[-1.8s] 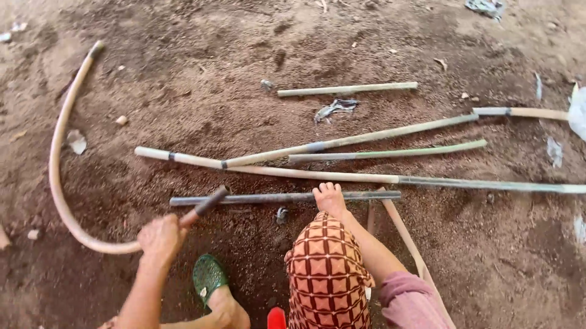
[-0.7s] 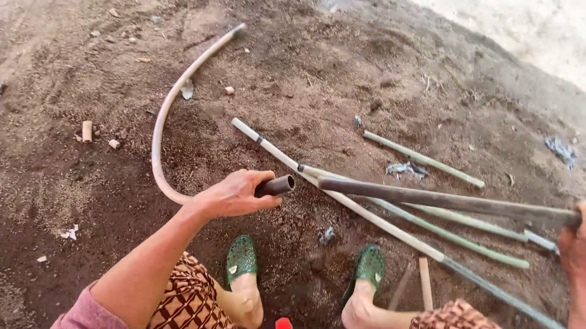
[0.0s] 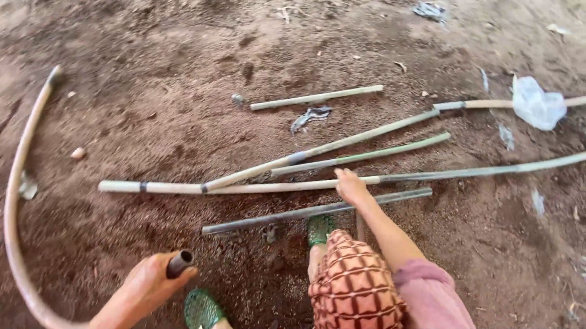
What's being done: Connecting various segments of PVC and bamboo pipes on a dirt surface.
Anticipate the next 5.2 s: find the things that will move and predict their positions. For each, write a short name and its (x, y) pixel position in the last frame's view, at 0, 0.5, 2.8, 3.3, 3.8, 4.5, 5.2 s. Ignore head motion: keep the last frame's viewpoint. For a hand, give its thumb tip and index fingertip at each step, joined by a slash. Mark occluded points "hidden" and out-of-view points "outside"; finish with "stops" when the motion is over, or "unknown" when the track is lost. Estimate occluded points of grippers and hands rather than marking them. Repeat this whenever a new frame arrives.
curved pink hose: (11, 215) (49, 110) outside outside outside outside outside
green pipe with greyish end: (364, 156) (362, 158) (371, 146) (365, 149) (337, 162) (340, 170) (308, 178)
short grey connector sleeve: (179, 263) (174, 265) (177, 290) (186, 283) (170, 286) (133, 307) (125, 306)
left hand: (194, 272)/(177, 280) (193, 270)/(176, 278) (185, 304)/(184, 298) (199, 289)/(189, 292) (205, 281)/(187, 288) (206, 278)/(196, 281) (205, 272)/(189, 258)
right hand: (338, 185)/(335, 172) (330, 165)/(325, 159) (430, 78)/(438, 91) (416, 74)/(394, 71) (379, 112)/(359, 105) (410, 112)/(390, 112) (331, 137)/(319, 140)

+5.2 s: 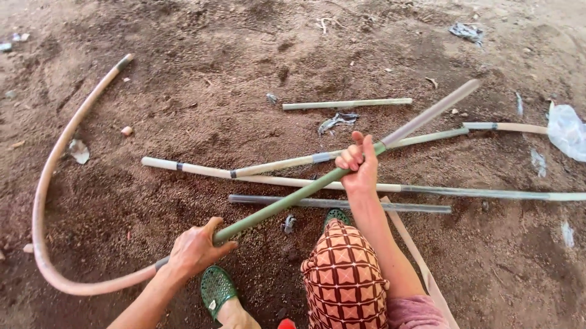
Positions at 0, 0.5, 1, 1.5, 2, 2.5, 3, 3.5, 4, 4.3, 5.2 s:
curved pink hose: (41, 192) (22, 217) (16, 225) (22, 202) (16, 161) outside (39, 124) (60, 113) (73, 104) (79, 101) (131, 90)
dark grey pipe: (339, 204) (339, 204) (339, 204) (339, 204) (349, 207) (343, 207) (402, 207) (501, 165) (497, 152) (490, 152) (471, 151)
green pipe with greyish end: (339, 174) (340, 177) (338, 175) (334, 170) (247, 196) (224, 214) (193, 223) (196, 232) (197, 238) (199, 237) (207, 234)
short grey connector sleeve: (165, 263) (163, 260) (163, 260) (160, 262) (40, 258) (27, 275) (19, 276) (34, 275) (36, 281) (39, 277) hidden
left hand: (235, 246)/(222, 232) (233, 240)/(218, 213) (236, 242)/(220, 209) (242, 233)/(240, 222) (140, 231)/(142, 224) (119, 249)/(125, 246) (92, 256)/(100, 246) (100, 259)/(105, 249) (101, 265)/(110, 254) (107, 266)/(110, 257) unknown
right hand: (368, 135)/(356, 136) (372, 140)/(362, 139) (367, 140)/(357, 135) (349, 144)/(331, 140) (336, 213)/(339, 199) (327, 202)/(327, 203) (401, 214)/(396, 207) (484, 175)/(482, 172) (482, 158)/(479, 157) (472, 155)/(469, 153) (450, 158)/(447, 157)

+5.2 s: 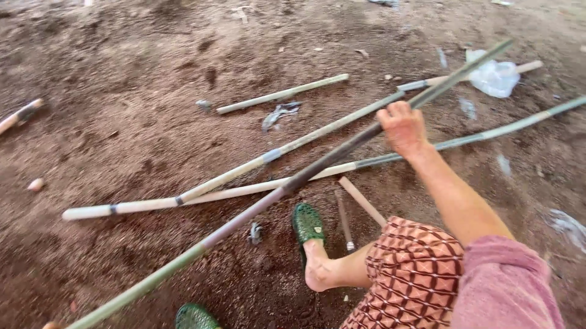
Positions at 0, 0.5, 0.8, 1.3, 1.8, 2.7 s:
curved pink hose: (22, 134) (56, 119) outside outside outside outside
dark grey pipe: (403, 111) (359, 139) (347, 145) (323, 150) (319, 156) (339, 147)
green pipe with greyish end: (173, 266) (177, 262) (180, 252) (173, 248) (178, 246) (202, 237)
short grey connector sleeve: hidden hidden outside outside outside (95, 307)
right hand: (388, 122)/(385, 122) (345, 148)/(344, 147) (336, 160)/(323, 151) (312, 166)/(306, 153) (314, 173)/(303, 159) (330, 162)/(320, 152)

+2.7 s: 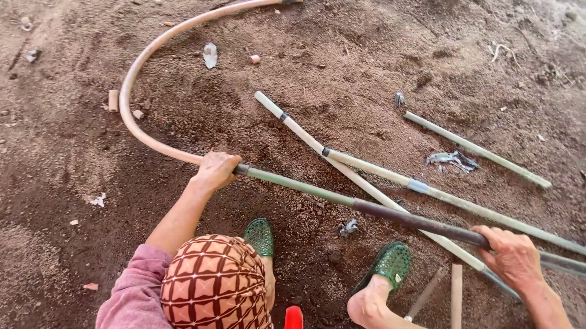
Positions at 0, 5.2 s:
curved pink hose: (136, 69) (75, 111)
green pipe with greyish end: (325, 194) (351, 194)
short grey connector sleeve: (233, 167) (279, 178)
left hand: (231, 171)/(235, 167) (287, 183)/(283, 174)

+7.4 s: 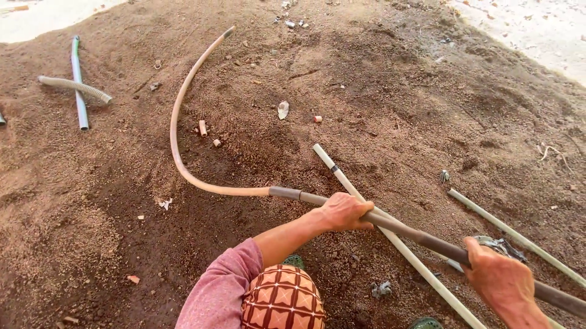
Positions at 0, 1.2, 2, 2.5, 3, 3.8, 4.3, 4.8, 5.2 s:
curved pink hose: (174, 123) (244, 197) (225, 187) (320, 130) (194, 138) (179, 71) (230, 106) (240, 105) (240, 105)
dark grey pipe: (508, 277) outside outside outside outside outside outside outside outside
green pipe with greyish end: (389, 224) (344, 214) (347, 225) (352, 224) (378, 244) (402, 234) (422, 248) (414, 247) (401, 254)
short grey connector sleeve: (286, 193) (280, 197) (286, 203) (281, 199) (287, 207) (302, 191) (338, 199) (332, 202) (327, 207)
left hand: (370, 227)/(365, 215) (362, 238)/(373, 215) (368, 250)/(382, 224) (346, 234)/(349, 218) (216, 176)/(225, 188) (216, 148)/(221, 149) (275, 176)/(280, 179) (319, 193)/(321, 198) (316, 195)/(316, 199)
right hand: (462, 259)/(471, 248) (438, 255)/(436, 250) (455, 293)/(458, 282) (455, 272)/(464, 284) (498, 298)/(491, 276) (502, 307)/(503, 287) (515, 327)/(521, 313) (506, 324)/(512, 299) outside/(487, 322)

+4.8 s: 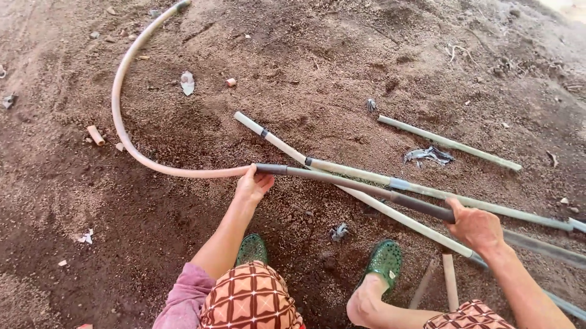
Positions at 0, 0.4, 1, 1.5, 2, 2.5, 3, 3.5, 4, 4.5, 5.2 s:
curved pink hose: (116, 96) (118, 96) (127, 88) (129, 88) (135, 81) (143, 85) (133, 104) (112, 92) (22, 132) (1, 115) (122, 193)
dark grey pipe: (522, 241) (512, 254) (513, 245) (513, 257) (518, 268) (512, 260) (515, 271) (494, 267) (458, 241) (437, 240) (499, 253)
green pipe with greyish end: (359, 186) (350, 196) (347, 193) (341, 198) (338, 199) (338, 200) (331, 208) (338, 209) (319, 192) (339, 202) (341, 209)
short grey connector sleeve: (271, 169) (268, 176) (267, 178) (266, 180) (264, 178) (266, 182) (260, 186) (262, 183) (241, 162) (273, 174) (265, 184)
left hand: (254, 165)/(259, 169) (252, 169)/(255, 172) (251, 171)/(251, 177) (249, 171)/(250, 176) (248, 170)/(249, 175) (272, 193)/(263, 186) (207, 180)/(203, 169) (160, 161)/(168, 164) (42, 121)/(54, 124) (77, 148)/(88, 147) (187, 188)/(196, 187)
right hand: (447, 222)/(448, 200) (432, 236)/(433, 226) (427, 229)/(432, 219) (415, 239)/(417, 233) (409, 242)/(411, 237) (406, 238)/(413, 225) (403, 242)/(402, 226) (410, 249)/(408, 231) (386, 227)/(385, 213) (395, 238)/(398, 232) (412, 237)/(413, 224)

